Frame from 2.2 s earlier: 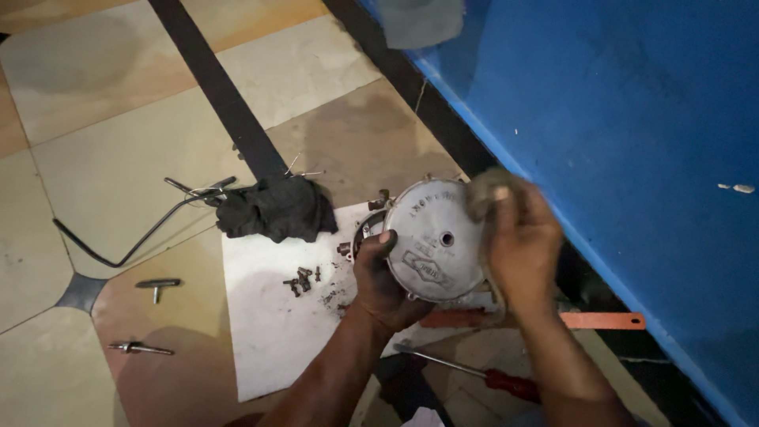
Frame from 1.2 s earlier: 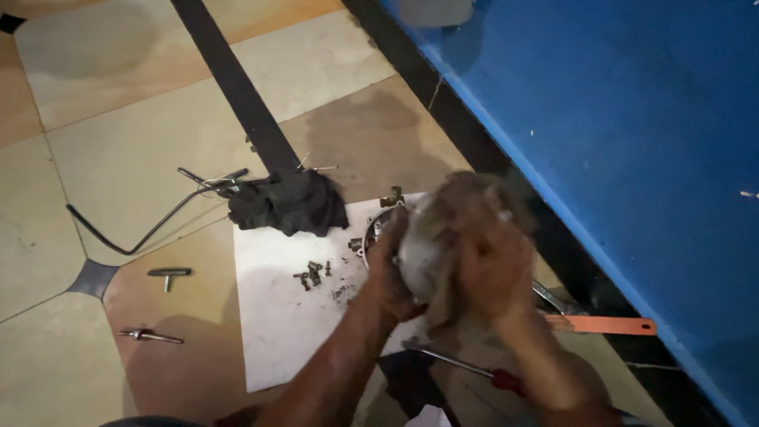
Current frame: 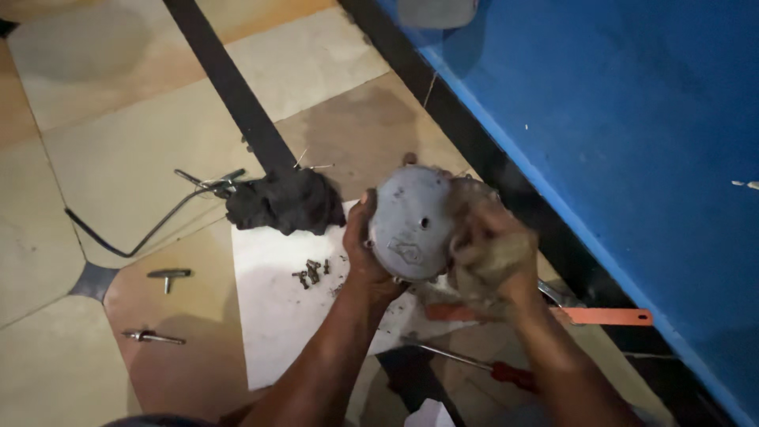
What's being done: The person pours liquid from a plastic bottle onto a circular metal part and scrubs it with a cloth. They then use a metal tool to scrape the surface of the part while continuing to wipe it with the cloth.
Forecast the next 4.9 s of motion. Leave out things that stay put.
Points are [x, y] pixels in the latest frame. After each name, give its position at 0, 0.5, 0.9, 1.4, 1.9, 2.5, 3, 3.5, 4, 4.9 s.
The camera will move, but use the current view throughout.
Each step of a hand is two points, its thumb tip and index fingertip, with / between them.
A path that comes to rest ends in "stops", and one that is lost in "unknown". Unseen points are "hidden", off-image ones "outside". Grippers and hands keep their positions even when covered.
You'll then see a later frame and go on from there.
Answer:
round grey metal cover: [413, 223] [397, 215] [439, 248] [443, 265] [437, 262] [401, 227] [422, 257] [403, 236] [420, 250] [423, 255]
dirty olive-brown cloth: [484, 251] [434, 233] [481, 242] [470, 252] [470, 220] [454, 248] [488, 221] [481, 234] [465, 261] [469, 259]
left hand: [360, 192]/[412, 179] [343, 200]/[390, 161] [409, 217]/[447, 219] [417, 225]/[458, 228] [408, 210]/[450, 215] [355, 197]/[395, 190] [380, 215]/[418, 212] [355, 200]/[391, 199] [388, 224]/[413, 216] [398, 227]/[425, 221]
right hand: [459, 236]/[458, 218] [447, 247]/[430, 231] [488, 214]/[485, 198] [473, 222]/[469, 210] [459, 233]/[451, 222] [463, 230]/[463, 218] [482, 218]/[480, 203] [489, 217]/[488, 201] [481, 222]/[481, 207] [482, 221]/[483, 207]

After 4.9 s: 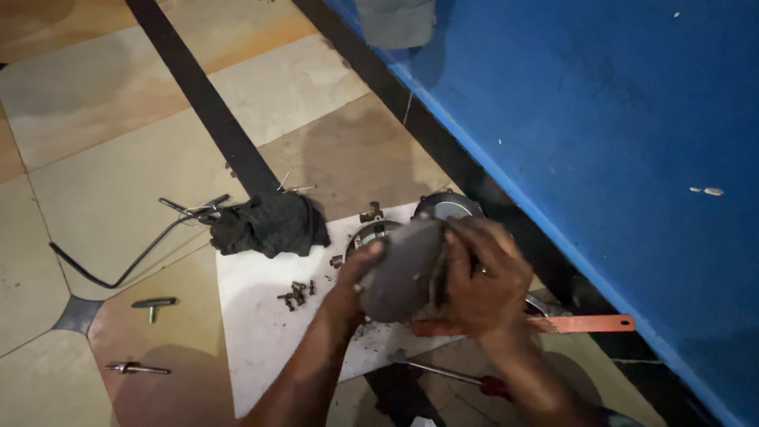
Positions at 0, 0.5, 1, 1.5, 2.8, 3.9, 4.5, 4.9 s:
round grey metal cover: [401, 270] [400, 275] [382, 247] [426, 240] [434, 255] [409, 246] [432, 246] [454, 249]
dirty olive-brown cloth: [440, 273] [433, 275] [435, 281] [465, 257] [452, 258] [435, 239] [489, 242] [474, 280]
left hand: [373, 244]/[402, 236] [372, 240]/[401, 232] [319, 219]/[374, 183] [408, 224]/[401, 226] [441, 263]/[438, 248] [430, 256]/[428, 234] [440, 254]/[433, 238] [451, 280]/[450, 270]
right hand: [451, 235]/[450, 221] [443, 233]/[443, 220] [456, 227]/[444, 209] [492, 206]/[473, 205] [460, 221]/[455, 223] [443, 237]/[435, 223] [503, 213]/[486, 220] [474, 215]/[477, 203]

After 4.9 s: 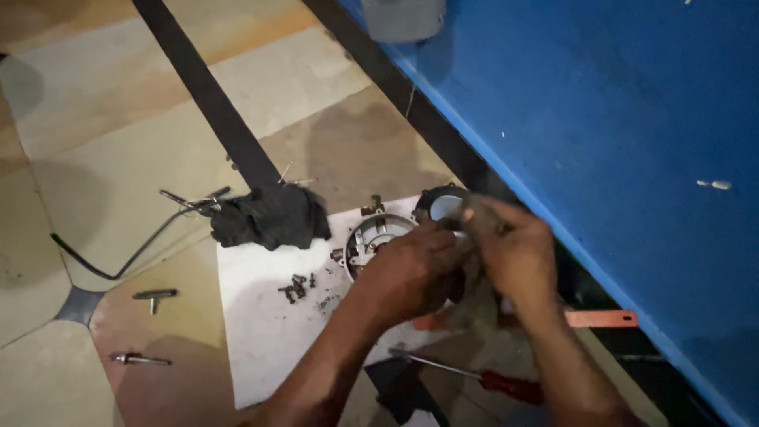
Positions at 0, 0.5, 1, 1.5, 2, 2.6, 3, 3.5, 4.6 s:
round grey metal cover: [457, 243] [431, 236] [372, 188] [403, 206] [428, 212] [425, 214] [427, 213] [425, 208] [425, 215]
dirty olive-brown cloth: [477, 273] [463, 245] [489, 227] stops
small dark scraping tool: hidden hidden hidden [445, 264] [437, 253] [427, 238] [419, 227] [417, 224] hidden
left hand: [454, 274]/[452, 264] [434, 239]/[410, 235] [358, 179]/[342, 188] [408, 220]/[391, 216] [431, 233]/[422, 224] [423, 234]/[412, 227] [421, 240]/[409, 233] [419, 236]/[406, 230] [418, 238]/[403, 232]
right hand: [477, 209]/[481, 197] [477, 209]/[476, 198] [415, 361]/[407, 351] [445, 279]/[443, 260] [446, 227]/[443, 206] [441, 229]/[435, 207] stops

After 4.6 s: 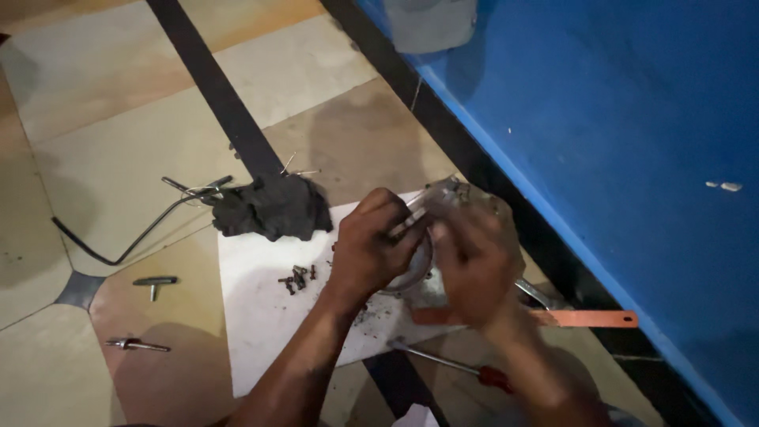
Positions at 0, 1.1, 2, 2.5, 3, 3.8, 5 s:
round grey metal cover: [427, 204] [426, 199] [422, 202] [422, 201] [424, 201] [424, 202] [445, 224]
left hand: [420, 227]/[404, 220] [424, 222]/[407, 219] [425, 225]/[404, 221] [423, 227]/[404, 222] [422, 226]/[403, 221] [419, 230]/[404, 224] [448, 252]/[446, 228]
right hand: [440, 221]/[433, 199] [438, 226]/[435, 203] [437, 219]/[435, 200] [438, 216]/[434, 201] [439, 219]/[437, 202] [436, 220]/[433, 207] [486, 198]/[484, 185]

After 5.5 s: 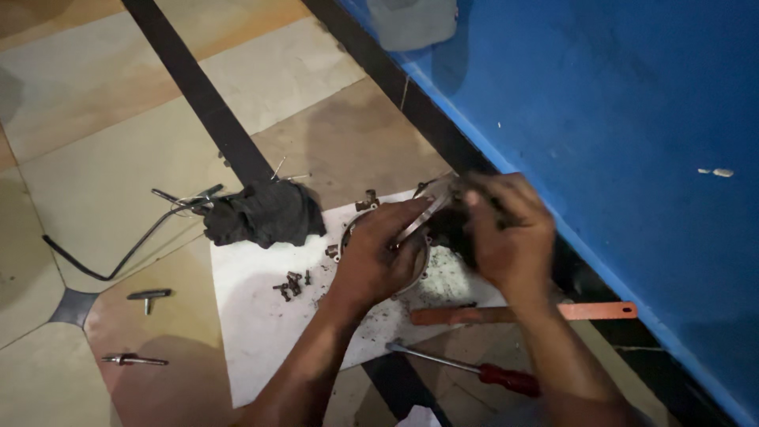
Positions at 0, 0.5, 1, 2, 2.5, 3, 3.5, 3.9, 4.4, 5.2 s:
small dark scraping tool: [460, 190] hidden hidden hidden hidden hidden hidden hidden [522, 180] [473, 194]
right hand: [468, 196]/[470, 176] [446, 209]/[444, 196] [446, 208]/[445, 196] [444, 211]/[445, 198] [443, 211]/[443, 197] [444, 213]/[451, 203] [451, 207]/[452, 197] [442, 214]/[442, 203] [533, 175]/[521, 171] [489, 187]/[487, 178]

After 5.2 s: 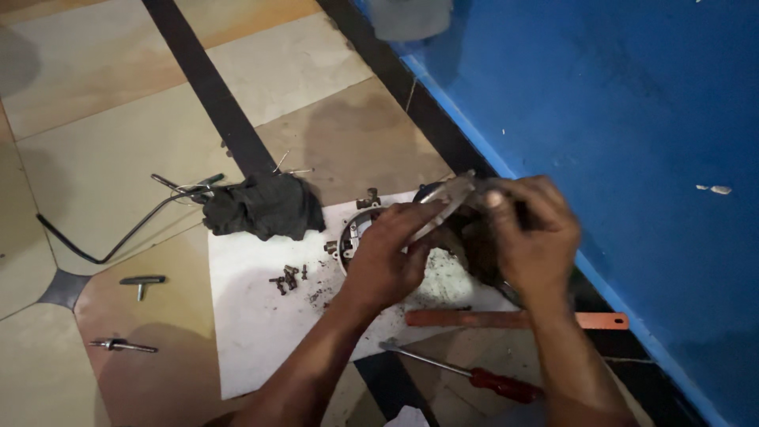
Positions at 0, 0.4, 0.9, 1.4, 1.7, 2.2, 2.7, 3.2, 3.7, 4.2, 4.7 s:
round grey metal cover: [440, 209] [433, 210] [432, 213] [432, 216] [428, 217] [425, 218] [423, 225] [420, 219] [422, 220] [419, 221] [392, 178]
small dark scraping tool: [480, 196] [465, 192] [463, 192] [462, 193] hidden hidden hidden hidden hidden [436, 208] hidden
left hand: [429, 240]/[443, 201] [416, 239]/[433, 203] [421, 240]/[434, 203] [421, 238]/[435, 207] [420, 239]/[432, 206] [419, 236]/[432, 203] [419, 240]/[432, 208] [414, 239]/[427, 206] [416, 238]/[431, 204] [418, 236]/[430, 209] [388, 204]/[387, 184]
right hand: [497, 189]/[495, 181] [462, 201]/[459, 192] [458, 206]/[455, 193] [458, 204]/[454, 192] [456, 205]/[452, 193] [453, 203]/[451, 193] [451, 208]/[455, 197] [449, 207]/[450, 195] [450, 208]/[451, 198] [439, 211]/[442, 198] [419, 238]/[420, 224]

